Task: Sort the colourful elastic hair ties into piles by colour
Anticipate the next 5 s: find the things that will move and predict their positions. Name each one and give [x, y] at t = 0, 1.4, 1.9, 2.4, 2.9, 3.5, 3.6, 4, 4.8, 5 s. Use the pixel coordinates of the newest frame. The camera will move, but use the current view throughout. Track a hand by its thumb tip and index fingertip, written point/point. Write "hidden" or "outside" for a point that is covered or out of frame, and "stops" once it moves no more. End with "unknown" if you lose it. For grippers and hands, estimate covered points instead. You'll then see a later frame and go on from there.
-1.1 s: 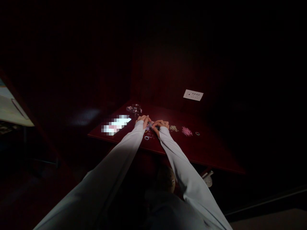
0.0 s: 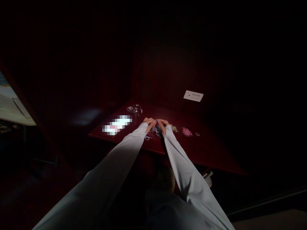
left hand: [155, 121]/[154, 128] [148, 117]/[152, 120] [139, 110]/[147, 117] [140, 109]/[148, 117] [142, 109]/[149, 118] [146, 114]/[150, 122] [149, 118]/[150, 125] [153, 122]/[152, 129] [152, 119]/[152, 125] [151, 119]/[152, 124]

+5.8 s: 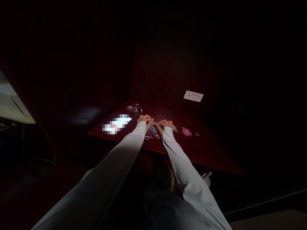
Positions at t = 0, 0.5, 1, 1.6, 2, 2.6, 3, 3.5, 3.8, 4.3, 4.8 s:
pink hair tie: [155, 123] [156, 123] [165, 120] hidden hidden hidden hidden hidden hidden hidden hidden
left hand: [152, 119]/[152, 124] [153, 120]/[152, 126] [149, 117]/[150, 121] [145, 122]/[148, 124] [147, 122]/[149, 124] [148, 122]/[150, 125] stops
right hand: [154, 122]/[154, 125] [155, 121]/[155, 125] [167, 119]/[167, 124] [174, 123]/[174, 124] [157, 126]/[155, 123] [154, 128]/[153, 125] stops

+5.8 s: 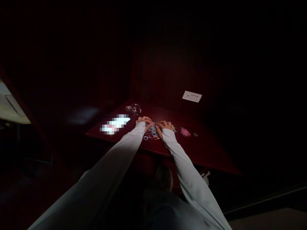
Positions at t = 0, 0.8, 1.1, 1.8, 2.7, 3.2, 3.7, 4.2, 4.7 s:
pink hair tie: [154, 123] [155, 124] [156, 124] [182, 124] hidden hidden hidden hidden hidden
left hand: [151, 124]/[151, 125] [153, 125]/[153, 126] [154, 126]/[153, 126] [152, 121]/[152, 126] [147, 118]/[148, 121] [148, 121]/[148, 122] [153, 131]/[155, 127] [148, 125]/[153, 124] [146, 121]/[150, 122]
right hand: [156, 126]/[155, 123] [157, 124]/[156, 124] [157, 124]/[156, 125] [184, 122]/[183, 126] [155, 127]/[155, 127] [154, 127]/[153, 126] [160, 125]/[158, 125] stops

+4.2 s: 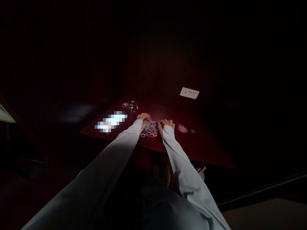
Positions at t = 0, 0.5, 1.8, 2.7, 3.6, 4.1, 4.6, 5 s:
left hand: [146, 121]/[150, 120] [143, 118]/[148, 118] [142, 119]/[144, 120] [140, 117]/[142, 117] [148, 127]/[149, 121] [143, 123]/[146, 120] [142, 121]/[144, 119] [144, 122]/[145, 120]
right hand: [158, 122]/[156, 122] [158, 122]/[156, 122] [163, 126]/[159, 126] [145, 125]/[144, 119] [159, 118]/[157, 119] [163, 121]/[160, 123] unknown

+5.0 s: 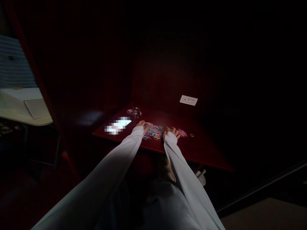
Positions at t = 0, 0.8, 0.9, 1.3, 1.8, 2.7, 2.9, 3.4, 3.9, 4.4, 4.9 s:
right hand: [166, 132]/[165, 128] [163, 132]/[160, 129] [165, 132]/[163, 129] [162, 130]/[160, 127] [159, 128]/[156, 126] [156, 129]/[153, 127] [156, 129]/[154, 127] [156, 129]/[153, 127] [153, 128]/[153, 128] stops

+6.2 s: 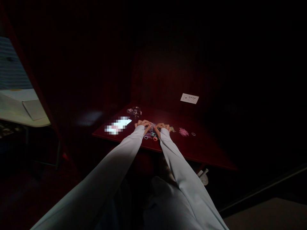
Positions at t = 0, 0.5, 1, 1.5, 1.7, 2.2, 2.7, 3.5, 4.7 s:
pink hair tie: [153, 125] [173, 124] hidden hidden hidden hidden hidden hidden hidden
left hand: [151, 126]/[151, 127] [150, 127]/[151, 127] [138, 118]/[144, 121] [140, 119]/[143, 121] [141, 119]/[144, 122] [142, 120]/[145, 123] [149, 125]/[150, 124] [149, 126]/[150, 127] [149, 126]/[150, 127]
right hand: [154, 125]/[153, 129] [175, 123]/[173, 127] [165, 123]/[165, 126] [147, 128]/[147, 125] [148, 129]/[148, 127] [150, 126]/[150, 128] [154, 125]/[155, 127] [154, 126]/[154, 127] [157, 124]/[156, 127]

